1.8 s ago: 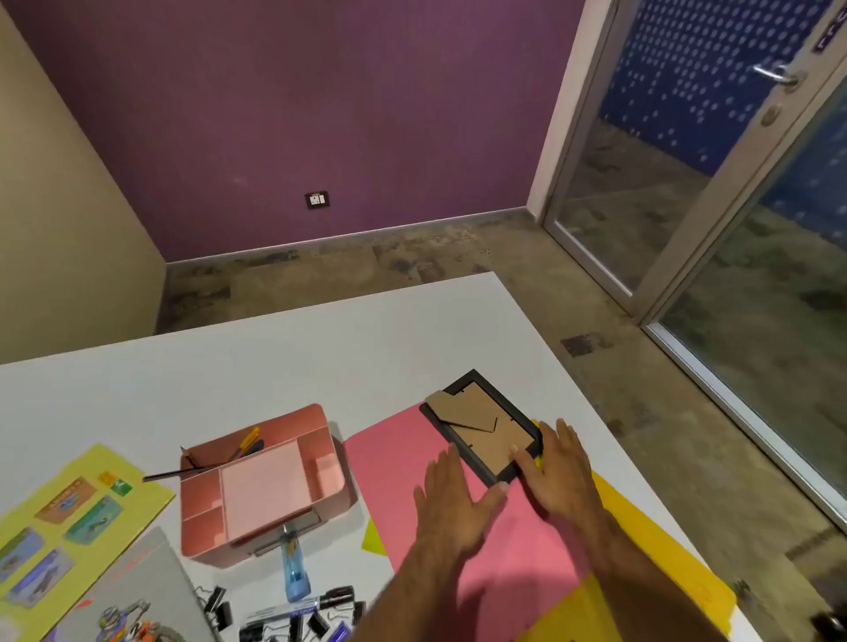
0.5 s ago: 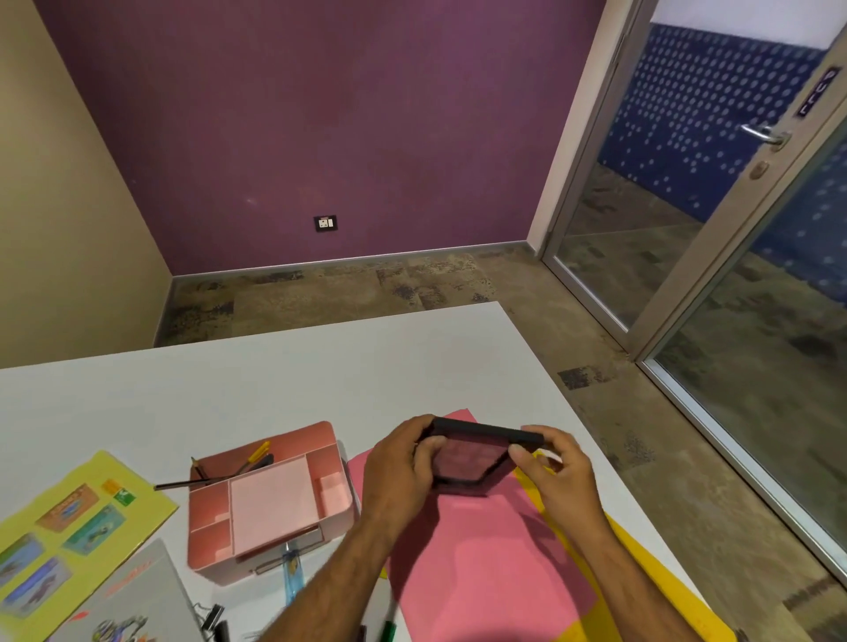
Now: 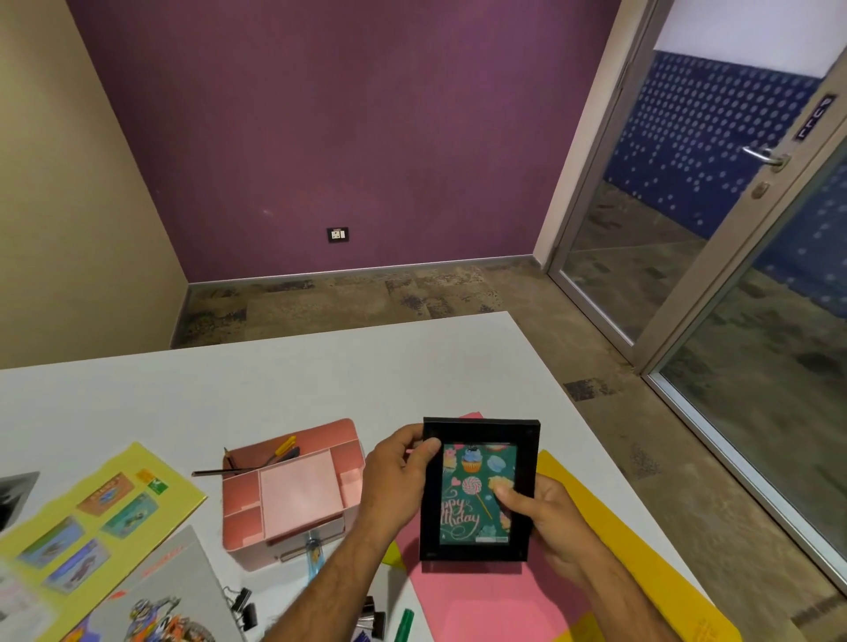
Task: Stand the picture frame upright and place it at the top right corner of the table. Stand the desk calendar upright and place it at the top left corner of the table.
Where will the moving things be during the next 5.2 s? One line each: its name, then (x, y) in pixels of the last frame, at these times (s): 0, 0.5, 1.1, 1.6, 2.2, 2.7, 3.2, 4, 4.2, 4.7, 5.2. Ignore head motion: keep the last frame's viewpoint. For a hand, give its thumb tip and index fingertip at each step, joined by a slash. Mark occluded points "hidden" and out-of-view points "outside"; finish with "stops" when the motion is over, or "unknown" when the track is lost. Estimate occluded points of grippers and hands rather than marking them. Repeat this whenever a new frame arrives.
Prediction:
black picture frame: (478, 491) (494, 475) (523, 351) (507, 320) stops
left hand: (429, 440)/(439, 432) (438, 429)/(446, 429) (491, 478)/(471, 448) (483, 469)/(466, 439) (485, 476)/(467, 439) (490, 479)/(464, 445) (431, 438)/(401, 404) (173, 550)/(139, 496) (71, 607)/(40, 557) outside outside
right hand: (490, 491)/(487, 480) (508, 478)/(506, 466) (532, 357)/(534, 347) (514, 325)/(515, 320) (519, 327)/(523, 322) (517, 380)/(526, 375) (440, 412)/(459, 372) (159, 570)/(208, 463) outside/(130, 522) outside outside

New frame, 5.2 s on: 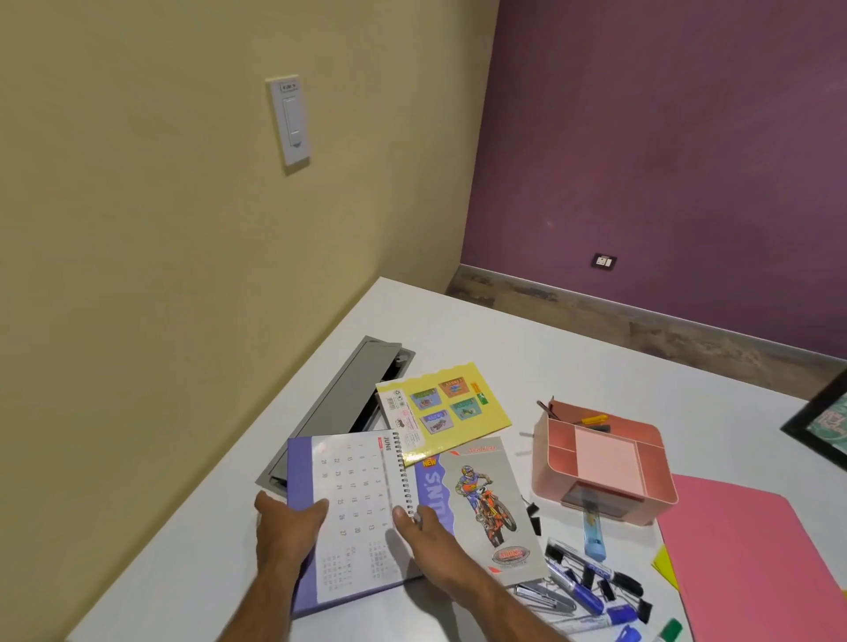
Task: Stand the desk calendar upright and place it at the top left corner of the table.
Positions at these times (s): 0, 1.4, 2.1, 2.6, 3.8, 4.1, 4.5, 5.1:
spiral desk calendar: (352, 516) (439, 439) (455, 393) (464, 435) (459, 452) (458, 456) (454, 462) (455, 399)
left hand: (325, 507)/(280, 505) (419, 468)/(370, 445) (433, 431)/(433, 416) (416, 452)/(416, 433) (402, 465)/(387, 447) (400, 468)/(384, 454) (400, 474)/(381, 458) (404, 419)/(385, 397)
right hand: (396, 503)/(416, 502) (496, 459)/(495, 438) (502, 421)/(516, 408) (521, 448)/(522, 425) (520, 471)/(534, 463) (520, 477)/(531, 471) (519, 482)/(523, 478) (522, 415)/(522, 403)

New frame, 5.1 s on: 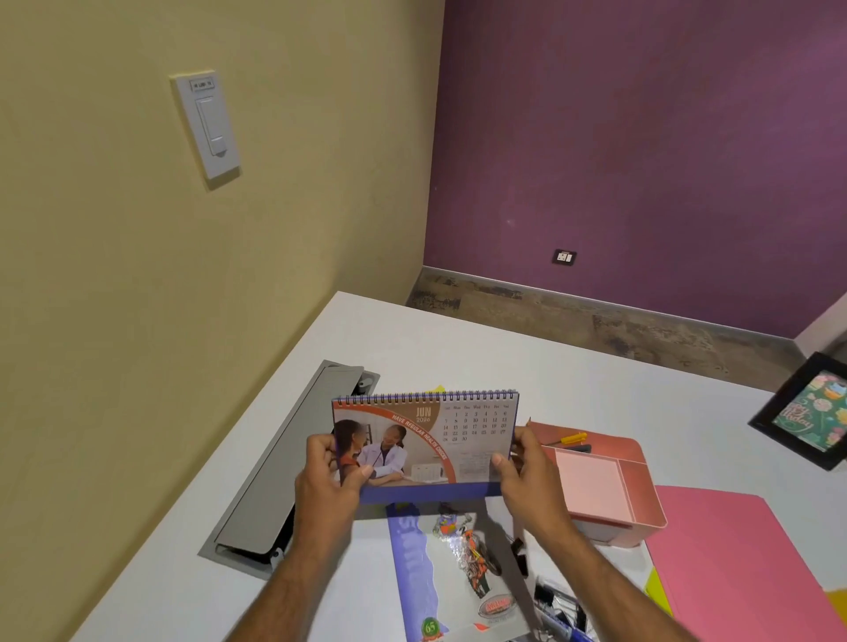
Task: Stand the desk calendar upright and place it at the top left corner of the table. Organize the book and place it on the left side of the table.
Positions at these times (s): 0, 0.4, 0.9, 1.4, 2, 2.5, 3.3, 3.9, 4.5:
spiral desk calendar: (425, 445) (395, 339) (367, 299) (360, 304) stops
yellow notebook: (412, 424) (412, 424) (412, 424) (412, 424) (412, 424) (412, 424) (408, 448) (432, 418) (389, 430)
left hand: (368, 469)/(344, 446) (349, 357)/(326, 333) (331, 314)/(310, 297) (327, 321)/(308, 307) (327, 323)/(297, 306) (392, 376)/(375, 362) (390, 438)/(358, 436) (453, 473)/(410, 405) (361, 435)/(366, 432)
right hand: (500, 451)/(499, 437) (459, 344)/(460, 331) (418, 305)/(419, 295) (405, 312)/(406, 296) (413, 326)/(424, 300) (439, 396)/(455, 389) (456, 443)/(468, 435) (488, 412)/(498, 395) (473, 521)/(494, 499)

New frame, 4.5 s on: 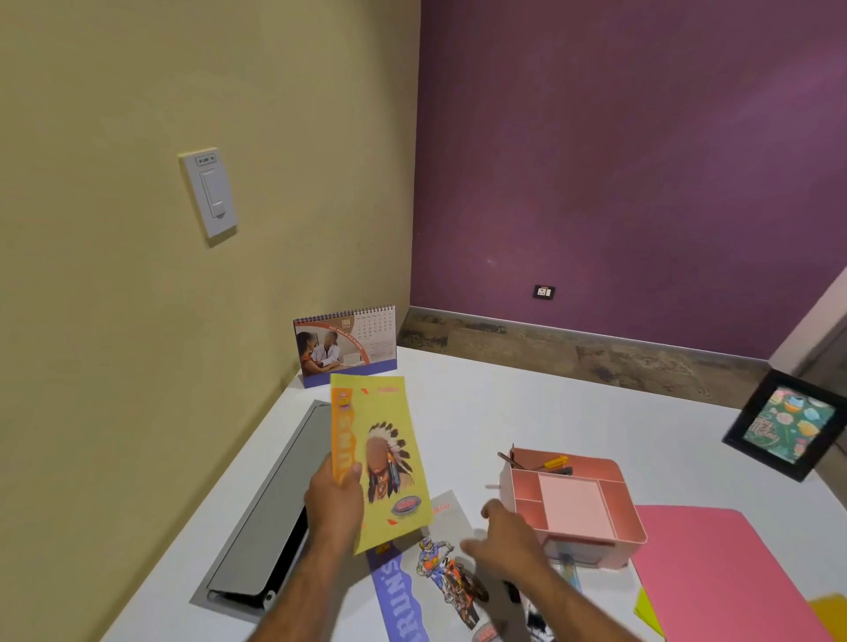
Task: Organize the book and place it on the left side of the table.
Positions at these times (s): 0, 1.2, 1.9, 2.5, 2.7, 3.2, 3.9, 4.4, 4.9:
yellow notebook: (379, 459) (343, 484) (397, 493) (435, 506) (431, 520) (437, 500) hidden hidden hidden
gray motorbike notebook: (437, 580) (449, 536) (422, 494) (435, 507) (431, 522) (436, 499) (428, 413) (433, 398) (431, 390)
left hand: (352, 465)/(356, 462) (320, 484)/(330, 481) (391, 501)/(386, 483) (381, 533)/(391, 502) (380, 543)/(387, 515) (378, 520)/(379, 509) (390, 414)/(391, 415) (409, 431)/(403, 412) (403, 418)/(394, 404)
right hand: (462, 546)/(482, 524) (494, 533)/(490, 530) (464, 513)/(463, 498) (458, 532)/(461, 497) (458, 548)/(460, 513) (470, 537)/(466, 516) (454, 445)/(450, 433) (459, 423)/(454, 419) (453, 417)/(452, 419)

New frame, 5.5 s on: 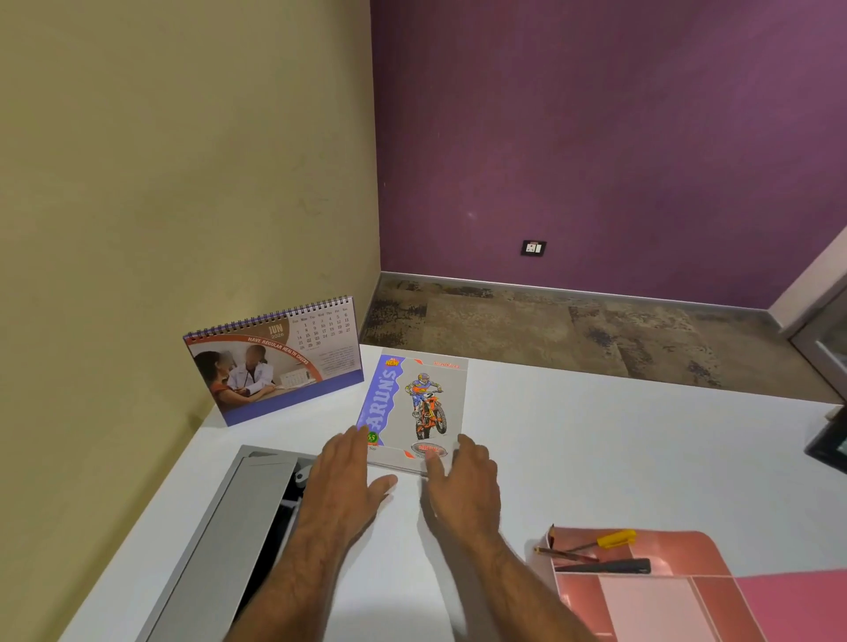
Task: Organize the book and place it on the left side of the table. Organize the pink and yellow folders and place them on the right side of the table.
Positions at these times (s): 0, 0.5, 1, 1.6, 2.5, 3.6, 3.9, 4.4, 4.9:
pink folder: (797, 610) (797, 610) (797, 610) (797, 610) (797, 610) outside (828, 617) (770, 472) (768, 542)
left hand: (395, 470)/(362, 424) (421, 502)/(381, 463) outside/(442, 554) outside outside outside outside outside outside
right hand: (428, 452)/(452, 440) (427, 518)/(464, 459) outside/(574, 560) outside outside outside outside outside outside

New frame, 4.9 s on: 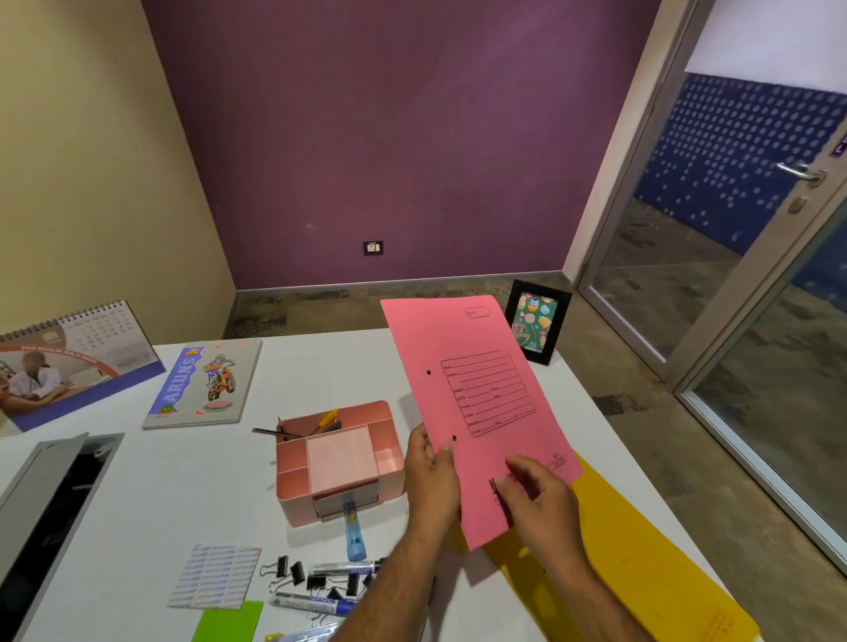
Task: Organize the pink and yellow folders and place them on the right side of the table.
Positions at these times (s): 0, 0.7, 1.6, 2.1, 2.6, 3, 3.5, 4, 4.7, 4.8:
pink folder: (479, 410) (479, 424) (485, 407) (464, 403) (457, 413) (456, 419) (459, 450) (472, 407) (550, 313) (549, 323)
yellow folder: (629, 569) (629, 569) (629, 569) (573, 521) (576, 528) (588, 529) (565, 495) (509, 485) (537, 387) (533, 386)
left hand: (450, 439)/(450, 420) (427, 452)/(424, 432) (453, 463)/(454, 446) (442, 456)/(444, 440) (441, 466)/(439, 451) (441, 474)/(442, 459) (440, 501)/(444, 486) (456, 500)/(448, 477) (464, 427)/(462, 409) (465, 422)/(461, 398)
right hand: (500, 479)/(506, 456) (540, 491)/(546, 484) (528, 457)/(531, 444) (568, 516)/(609, 478) (586, 518)/(619, 506) (644, 510)/(640, 508) (606, 459)/(600, 456) (554, 465)/(556, 464) (591, 415)/(587, 389) (588, 416)/(584, 391)

